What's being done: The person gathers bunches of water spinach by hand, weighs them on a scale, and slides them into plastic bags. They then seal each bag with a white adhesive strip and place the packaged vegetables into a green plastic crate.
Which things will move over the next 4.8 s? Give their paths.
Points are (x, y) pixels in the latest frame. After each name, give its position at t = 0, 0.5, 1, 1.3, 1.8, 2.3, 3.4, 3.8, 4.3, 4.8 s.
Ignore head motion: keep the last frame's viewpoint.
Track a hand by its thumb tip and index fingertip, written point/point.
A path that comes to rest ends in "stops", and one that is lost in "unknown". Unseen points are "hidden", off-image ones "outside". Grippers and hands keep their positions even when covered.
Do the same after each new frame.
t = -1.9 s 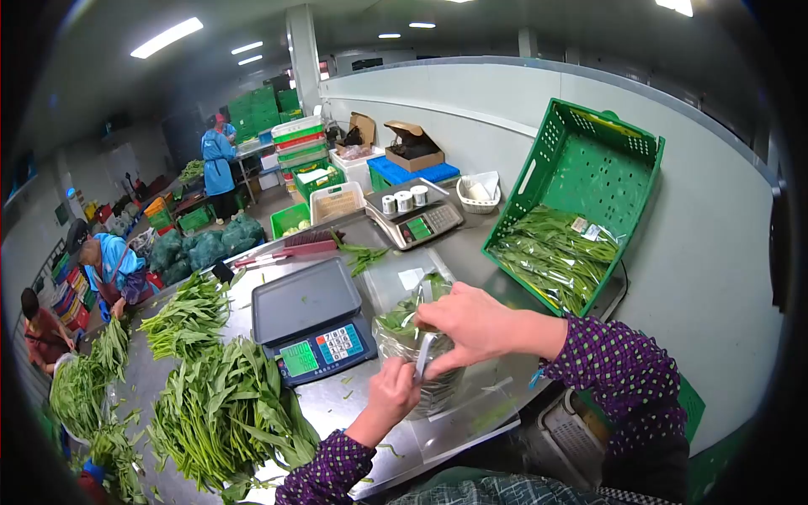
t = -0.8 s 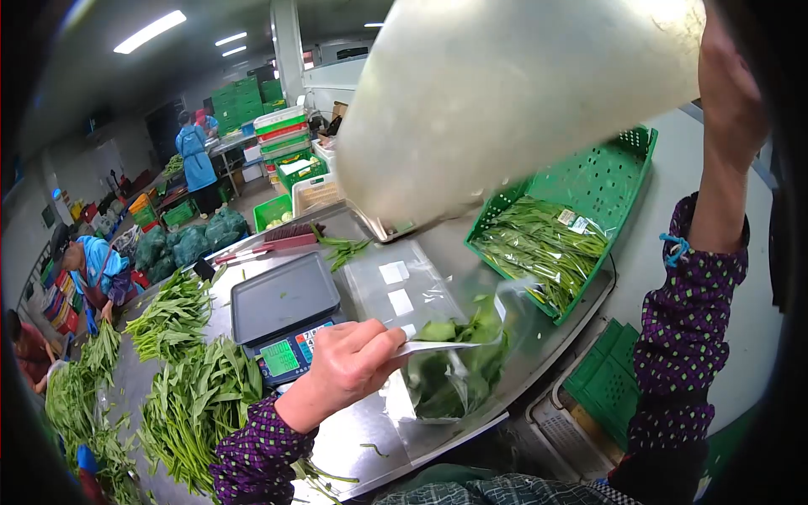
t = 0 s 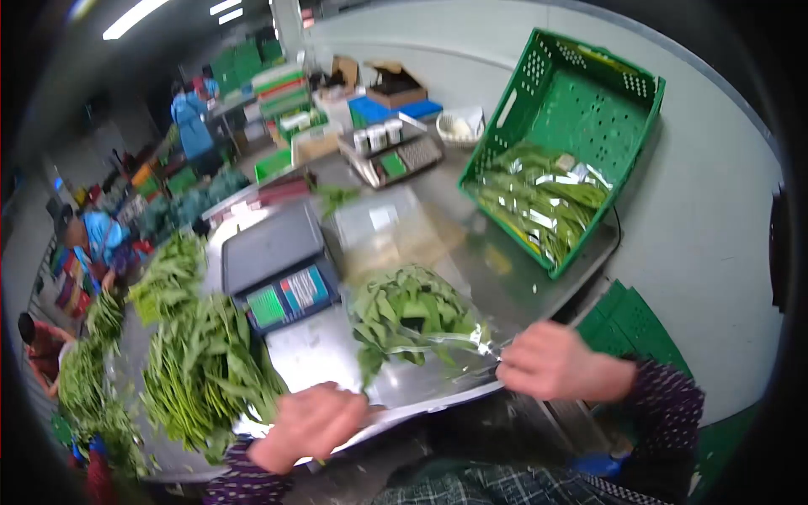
clear bag filled with water spinach: (410, 322) (412, 361) (411, 366) (413, 361) (414, 363) (411, 366) (501, 102) (535, 174) (523, 184) (523, 184)
translucent yellowish plastic wrapping sheet: (401, 246) (401, 246) (401, 246) (401, 246) (401, 246) (401, 246) (401, 246) (401, 246) (362, 211) (370, 212)
left hand: (365, 408)/(361, 396) (401, 460)/(400, 457) (406, 457)/(401, 454) (403, 453)/(397, 455) (395, 459)/(413, 449) (376, 422)/(361, 420) (423, 361)/(407, 338) (407, 298)/(386, 284) (394, 282)/(376, 273) (298, 428)/(281, 442)
right hand: (518, 375)/(519, 371) (413, 461)/(412, 450) (422, 457)/(428, 447) (418, 468)/(426, 462) (491, 416)/(479, 406) (474, 386)/(481, 388) (531, 127)/(544, 96) (535, 169)/(534, 141) (414, 210)/(407, 204) (398, 226)/(385, 218)

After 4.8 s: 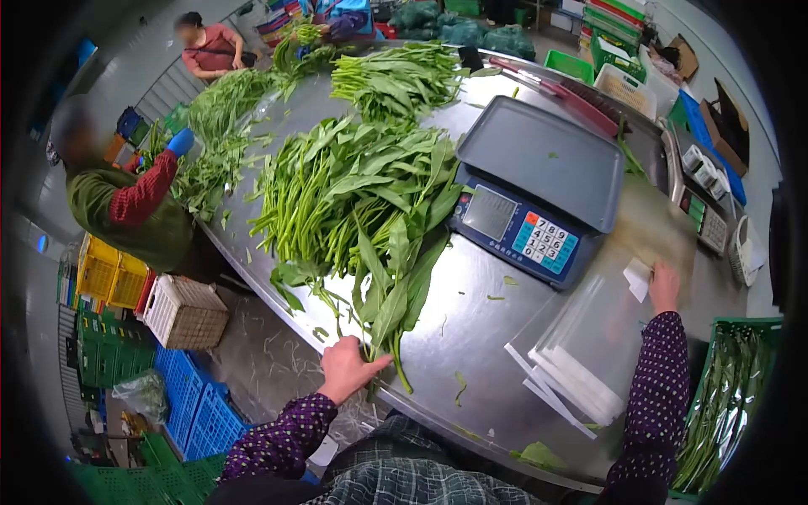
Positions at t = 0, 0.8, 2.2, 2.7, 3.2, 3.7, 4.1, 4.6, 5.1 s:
translucent yellowish plastic wrapping sheet: (650, 234) (614, 371) (614, 371) (614, 371) (614, 371) (614, 371) (614, 371) (614, 371) (624, 371)
bunch of water spinach: (389, 290) (429, 238) (346, 154) (468, 41) (557, 30) (552, 139) stops
left hand: (388, 358)/(357, 347) (349, 288)/(350, 280) (323, 218)/(315, 195) (434, 128)/(408, 74) (376, 206)/(352, 200) (383, 254)/(374, 240) (381, 208)/(387, 203) (330, 238)/(344, 230) (420, 224)/(424, 209)
right hand: (655, 278)/(655, 258) (394, 305)/(398, 299) (320, 207)/(335, 184) (464, 88)/(472, 75) (557, 75)/(567, 64) (483, 197)/(525, 197) (422, 197)/(432, 202) (365, 251)/(377, 215) (561, 393)/(578, 393)

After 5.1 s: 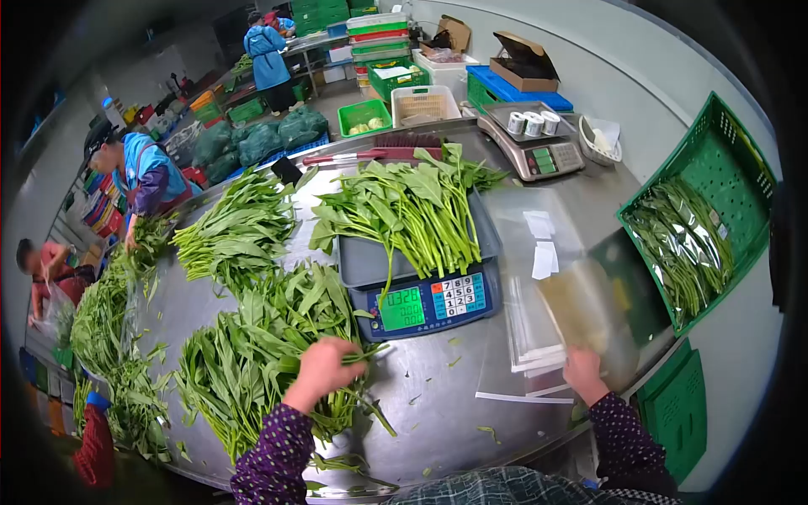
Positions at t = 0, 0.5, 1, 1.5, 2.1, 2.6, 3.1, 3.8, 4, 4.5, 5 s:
translucent yellowish plastic wrapping sheet: (587, 318) (566, 352) (566, 352) (566, 352) (624, 331) (607, 360) (658, 384) (665, 395) (649, 393) (656, 396) (664, 406)
bunch of water spinach: (407, 212) (412, 206) (464, 238) (541, 383) (547, 377) (539, 392) (586, 397) (592, 421) (584, 419) (600, 421) (617, 433)
left hand: (361, 362)/(353, 348) (389, 233)/(397, 244) (493, 282)/(487, 270) (521, 348)/(539, 325) (518, 342)/(524, 322) (552, 367)/(511, 329) (586, 375)/(560, 354) (577, 360)/(574, 351) (553, 358)/(551, 359) (548, 384)/(540, 367) (553, 376)/(558, 350)
right hand: (557, 367)/(567, 355) (451, 204)/(461, 226) (502, 295)/(489, 282) (562, 326)/(547, 309) (584, 316)/(569, 296) (563, 323)/(561, 315) (586, 343)/(592, 316) (583, 408)/(598, 361) (587, 396)/(600, 359) (597, 420)/(612, 373) (613, 445)/(632, 404)

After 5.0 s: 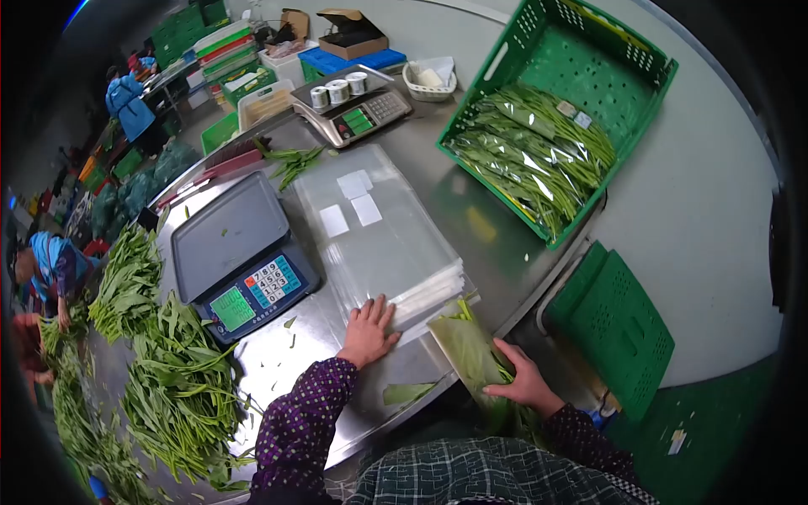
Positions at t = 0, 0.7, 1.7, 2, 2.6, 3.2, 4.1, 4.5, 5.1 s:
translucent yellowish plastic wrapping sheet: (470, 360) (432, 360) (390, 347) (376, 313) (393, 275) (503, 41) (395, 144) (443, 181) (434, 185)
bunch of water spinach: (490, 379) (466, 393) (398, 383) (376, 331) (380, 283) (426, 370) (384, 320) (385, 287) (451, 371)
clear plastic bag with white label: (372, 246) (371, 275) (369, 327) (363, 345) (387, 317) (419, 368) (376, 312) (357, 236) (464, 393)
left hand: (395, 332)/(391, 305) (405, 322)/(407, 312) (354, 403)/(362, 375) (316, 357)/(268, 294) (308, 285)/(310, 265) (357, 343)/(340, 332) (356, 208)/(333, 217) (263, 63)/(256, 82) (438, 476)/(450, 467)
right hand: (488, 394)/(498, 344) (443, 382)/(445, 329) (428, 381)/(424, 356) (418, 337)/(413, 289) (423, 217)/(414, 185) unknown

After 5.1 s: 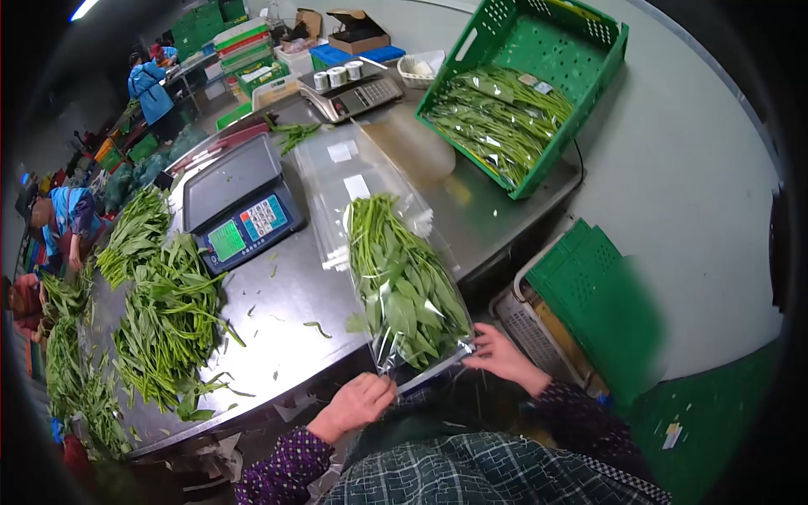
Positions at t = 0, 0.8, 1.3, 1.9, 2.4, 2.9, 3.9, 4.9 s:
translucent yellowish plastic wrapping sheet: (410, 145) (410, 145) (410, 145) (410, 145) (410, 145) (410, 145) (410, 145) (382, 138)
bunch of water spinach: (401, 284) (407, 292) (402, 286) (397, 291) (402, 291) (393, 296) (519, 89) (511, 108)
clear plastic bag with white label: (401, 284) (408, 300) (406, 295) (400, 295) (402, 291) (393, 296) (519, 89) (511, 108)
left hand: (384, 398)/(394, 385) (393, 403)/(398, 392) (396, 400)/(393, 397) (387, 388)/(390, 368) (364, 357)/(371, 357) (372, 373)/(365, 344) (504, 196)/(502, 191) (370, 250)/(359, 235)
right hand: (467, 358)/(472, 331) (462, 380)/(463, 369) (459, 419)/(452, 412) (485, 356)/(483, 347) (472, 331)/(472, 337) (444, 310)/(441, 314) (527, 89)/(525, 76) (419, 137)/(420, 135)

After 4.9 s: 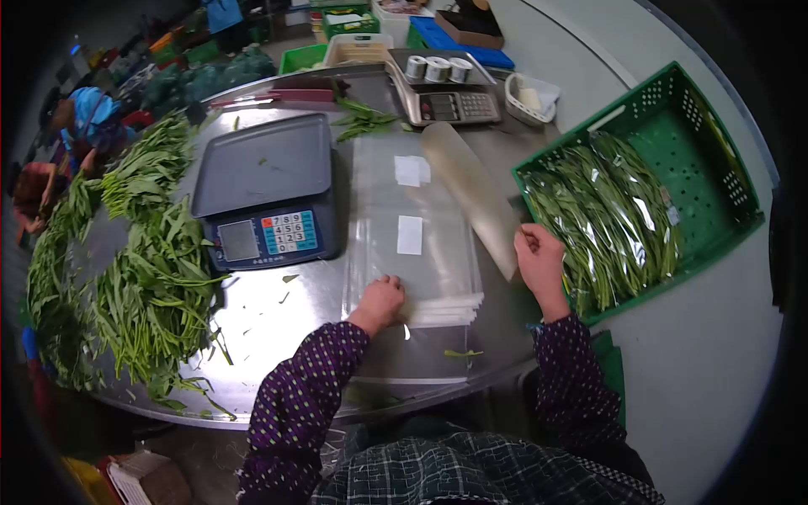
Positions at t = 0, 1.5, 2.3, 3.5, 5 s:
translucent yellowish plastic wrapping sheet: (470, 196) (542, 238) (405, 245) stops
stack of clear plastic bags: (410, 234) (415, 222) (397, 288) stops
small bunch of water spinach: hidden hidden hidden (188, 283) (156, 289)
left hand: (400, 318)/(395, 295) (414, 311)/(414, 305) (236, 350)/(227, 352) (176, 349)/(172, 336) (221, 328)/(208, 328)
right hand: (518, 235)/(520, 232) (567, 283)/(574, 276) (296, 328)/(298, 307) (224, 309)/(215, 332) (178, 314)/(179, 320)

